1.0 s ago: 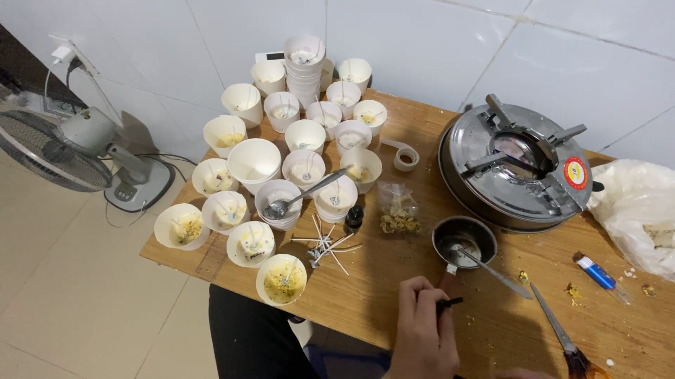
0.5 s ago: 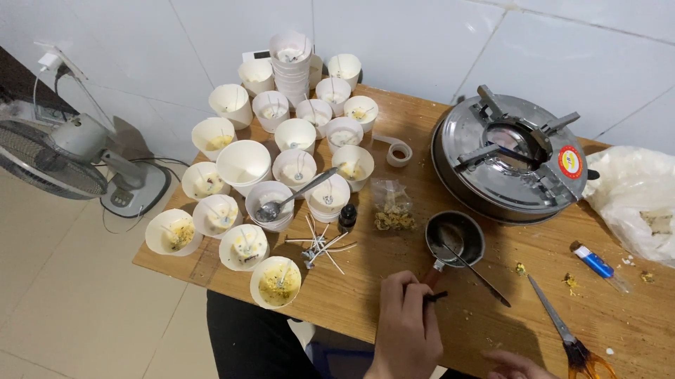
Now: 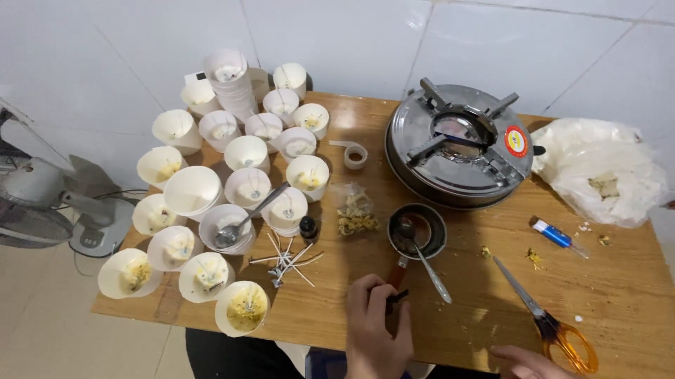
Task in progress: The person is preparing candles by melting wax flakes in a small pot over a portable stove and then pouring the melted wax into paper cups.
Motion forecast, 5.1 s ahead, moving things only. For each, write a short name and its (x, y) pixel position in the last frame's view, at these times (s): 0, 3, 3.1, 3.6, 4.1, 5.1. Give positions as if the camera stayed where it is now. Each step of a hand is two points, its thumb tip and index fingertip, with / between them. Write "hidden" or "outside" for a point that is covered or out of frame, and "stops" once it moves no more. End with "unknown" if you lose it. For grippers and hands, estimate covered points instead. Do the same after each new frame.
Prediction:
white paper cup with wax residue: (200, 98) (145, 182) (169, 230) (435, 344) (427, 342) (323, 343)
left hand: (407, 303)/(395, 296) (377, 311)/(357, 298) (373, 312)/(349, 301) (410, 371)/(395, 319) (450, 344)/(395, 310) (348, 331)/(294, 324)
right hand: (647, 368)/(623, 331) (217, 179)/(218, 179) (237, 228)/(238, 222) (477, 348)/(493, 361) (534, 350)/(534, 329) (318, 258)/(325, 278)

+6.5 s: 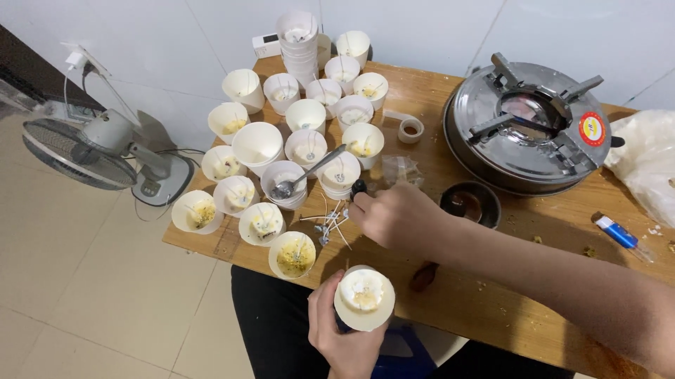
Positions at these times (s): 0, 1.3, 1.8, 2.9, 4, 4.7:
white paper cup with wax residue: (364, 298) (369, 293) (431, 298) (539, 295) stops
candle wick with metal tab: hidden (355, 221) (437, 299) (542, 292) hidden (537, 278)
left hand: (384, 292)/(338, 276) (387, 287)/(341, 272) (440, 298)/(406, 274) (552, 310)/(511, 279) (547, 301)/(512, 273) (539, 307)/(510, 275)
right hand: (374, 205)/(380, 223) (372, 225)/(345, 227) (462, 313)/(452, 311) (547, 293)/(550, 292) (534, 284)/(531, 279) (541, 282)/(548, 288)

